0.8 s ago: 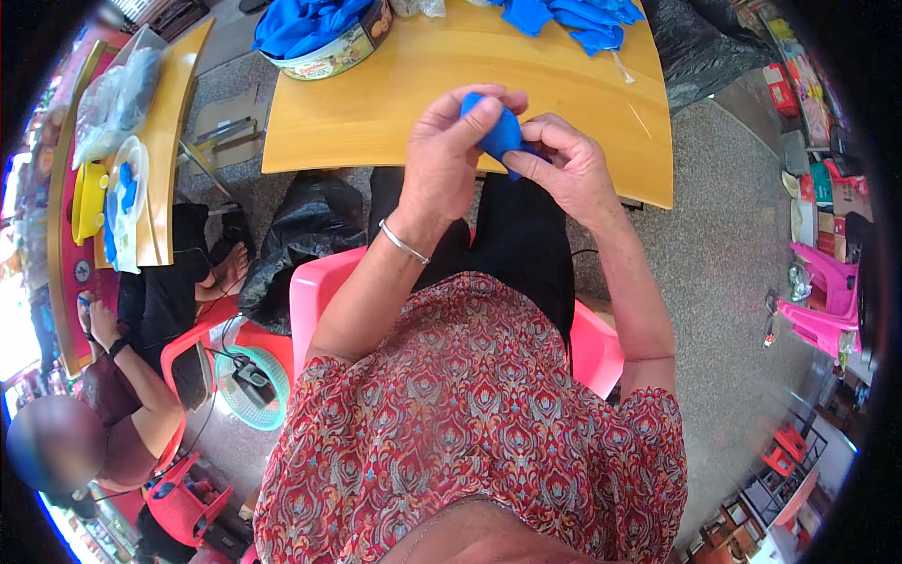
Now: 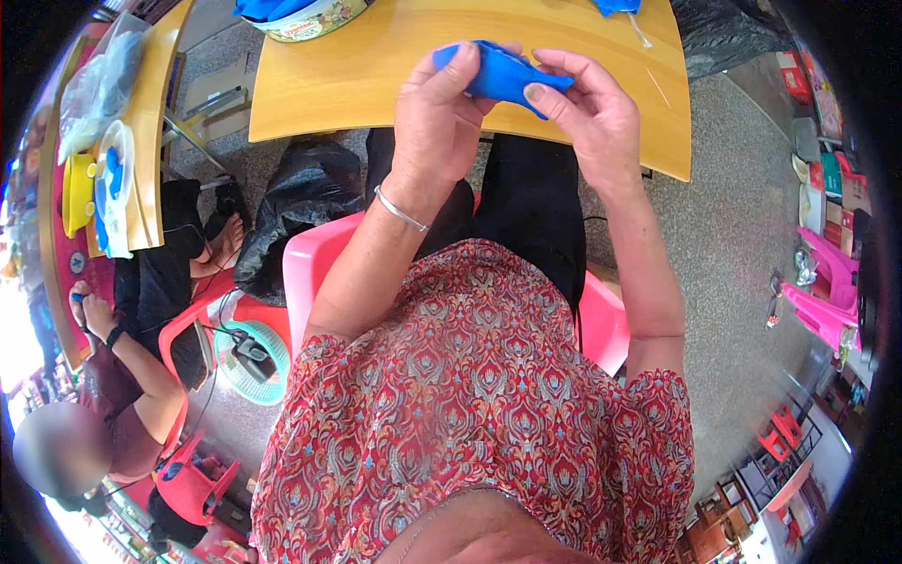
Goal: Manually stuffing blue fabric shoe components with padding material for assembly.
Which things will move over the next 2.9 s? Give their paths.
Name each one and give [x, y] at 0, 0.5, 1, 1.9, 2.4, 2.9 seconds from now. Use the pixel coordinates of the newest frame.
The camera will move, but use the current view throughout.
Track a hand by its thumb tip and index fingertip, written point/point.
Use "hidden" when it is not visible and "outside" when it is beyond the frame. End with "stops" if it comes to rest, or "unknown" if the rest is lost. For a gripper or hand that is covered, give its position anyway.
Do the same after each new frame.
blue fabric shoe piece: [502, 76] [509, 65] [506, 71] [616, 74] [551, 68] [504, 90]
left hand: [460, 45]/[485, 43] [463, 51]/[481, 50] [483, 72]/[469, 45] [438, 58]/[457, 48] [505, 97]/[510, 76] [453, 57]/[484, 64]
right hand: [531, 91]/[536, 59] [546, 77]/[541, 63] [548, 93]/[552, 82] [610, 81]/[608, 61] [576, 74]/[574, 57] [541, 80]/[539, 46]

